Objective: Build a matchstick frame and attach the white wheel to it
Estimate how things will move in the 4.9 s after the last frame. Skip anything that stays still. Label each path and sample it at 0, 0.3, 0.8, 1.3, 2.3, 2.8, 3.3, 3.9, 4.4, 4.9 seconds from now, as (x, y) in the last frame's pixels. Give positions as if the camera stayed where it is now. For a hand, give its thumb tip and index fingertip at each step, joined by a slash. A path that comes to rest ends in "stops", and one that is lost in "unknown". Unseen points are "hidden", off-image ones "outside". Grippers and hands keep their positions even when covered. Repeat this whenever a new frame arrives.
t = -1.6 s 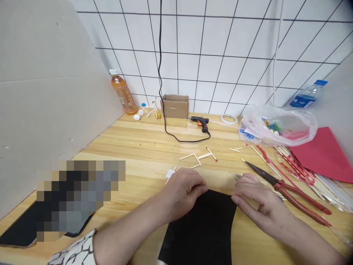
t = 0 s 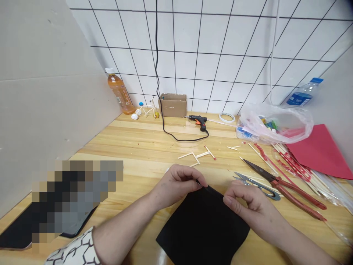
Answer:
black square sheet: (203, 229) (204, 229) (206, 233) (204, 235) (208, 237) (214, 226) (206, 225) (196, 217) (197, 232) (191, 197)
left hand: (203, 186)/(207, 188) (200, 188)/(206, 190) (210, 195)/(208, 184) (203, 193)/(204, 196) (205, 194)/(204, 198) (199, 173)/(197, 178) (210, 182)/(203, 185) (200, 172)/(194, 175) (208, 184)/(203, 187) (185, 158)/(179, 159)
right hand: (224, 195)/(232, 212) (224, 197)/(233, 213) (224, 201)/(232, 215) (221, 202)/(226, 215) (222, 200)/(227, 213) (227, 191)/(234, 206) (224, 192)/(231, 206) (230, 186)/(229, 195) (210, 190)/(214, 201) (238, 180)/(239, 193)

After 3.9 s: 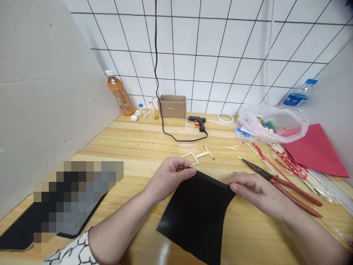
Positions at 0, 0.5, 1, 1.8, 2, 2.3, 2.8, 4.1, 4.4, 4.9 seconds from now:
black square sheet: (195, 215) (197, 229) (190, 195) (199, 224) (199, 235) (197, 241) (200, 224) (206, 199) (209, 202) (211, 176)
left hand: (199, 171)/(194, 174) (207, 182)/(203, 185) (184, 157)/(179, 159) (205, 182)/(206, 180) (209, 194)/(210, 198) (211, 200)/(206, 207) (198, 181)/(196, 188) (202, 177)/(202, 178) (203, 179)/(205, 181) (196, 176)/(200, 177)
right hand: (228, 185)/(228, 194) (209, 189)/(213, 200) (236, 178)/(237, 191) (220, 193)/(224, 206) (217, 200)/(220, 212) (212, 207)/(213, 214) (227, 191)/(233, 204) (235, 181)/(231, 175) (240, 175)/(233, 179) (252, 174)/(254, 186)

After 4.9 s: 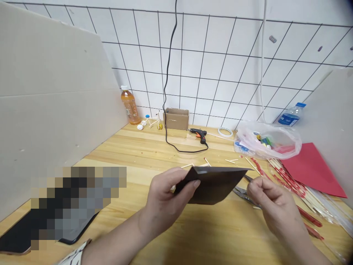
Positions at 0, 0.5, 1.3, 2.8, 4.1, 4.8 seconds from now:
black square sheet: (211, 184) (237, 221) (246, 236) (212, 211) (213, 208) (218, 207)
left hand: (198, 183)/(201, 186) (220, 236)/(228, 225) (240, 226)/(226, 174) (212, 187)/(211, 182) (208, 171)/(211, 179) (208, 174)/(212, 179)
right hand: (248, 186)/(251, 198) (281, 205)/(264, 208) (266, 215)/(248, 208) (254, 178)/(255, 188) (237, 186)/(234, 183) (241, 182)/(240, 172)

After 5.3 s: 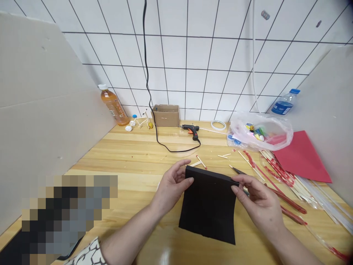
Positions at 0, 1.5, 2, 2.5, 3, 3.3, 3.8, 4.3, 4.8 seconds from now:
black square sheet: (209, 204) (209, 200) (220, 206) (219, 206) (218, 205) (214, 193) (205, 204) (198, 210) (196, 208)
left hand: (196, 178)/(191, 163) (205, 201)/(202, 198) (196, 186)/(196, 178) (194, 181)/(195, 178) (197, 183)/(201, 173) (201, 189)/(204, 181) (199, 188)/(200, 182) (198, 187)/(200, 183) (197, 184)/(199, 182)

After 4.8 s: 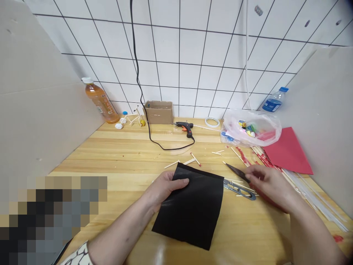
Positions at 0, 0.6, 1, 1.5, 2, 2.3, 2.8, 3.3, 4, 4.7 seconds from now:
black square sheet: (191, 205) (187, 199) (182, 196) (180, 197) (180, 199) (181, 201) (182, 204) (182, 207) (182, 207) (181, 210)
gray metal thread snips: (240, 189) (234, 185) (231, 176) (228, 173) (224, 177) (222, 181) (222, 182) (221, 183) (221, 183) (219, 186)
left hand: (191, 181)/(193, 179) (186, 179)/(187, 176) (181, 178)/(183, 175) (179, 178)/(181, 176) (181, 178)/(181, 178) (182, 179)/(182, 179) (185, 183)/(185, 181) (185, 184)/(184, 184) (185, 184)/(184, 183) (184, 184)/(187, 179)
right hand: (247, 175)/(246, 177) (247, 192)/(240, 192) (237, 184)/(235, 186) (233, 185)/(228, 176) (230, 184)/(223, 181) (226, 187)/(218, 185) (226, 188)/(217, 184) (225, 189)/(216, 187) (225, 190)/(215, 186) (225, 191)/(217, 191)

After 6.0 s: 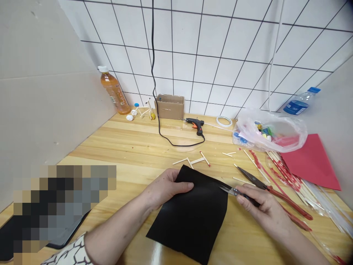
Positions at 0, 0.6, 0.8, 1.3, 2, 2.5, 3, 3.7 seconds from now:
black square sheet: (190, 213) (193, 216) (194, 217) (194, 217) (194, 217) (194, 217) stops
left hand: (196, 186)/(199, 181) (198, 190)/(200, 185) (199, 191)/(202, 186) (200, 191)/(202, 187) (199, 191)/(202, 186) (199, 192)/(202, 187) (199, 192)/(202, 186) (201, 193)/(205, 189)
right hand: (237, 198)/(231, 197) (235, 198)/(233, 203) (234, 198)/(233, 204) (234, 198)/(233, 206) (234, 198)/(232, 205) (235, 198)/(231, 204) (234, 198)/(234, 207) (232, 200)/(231, 206)

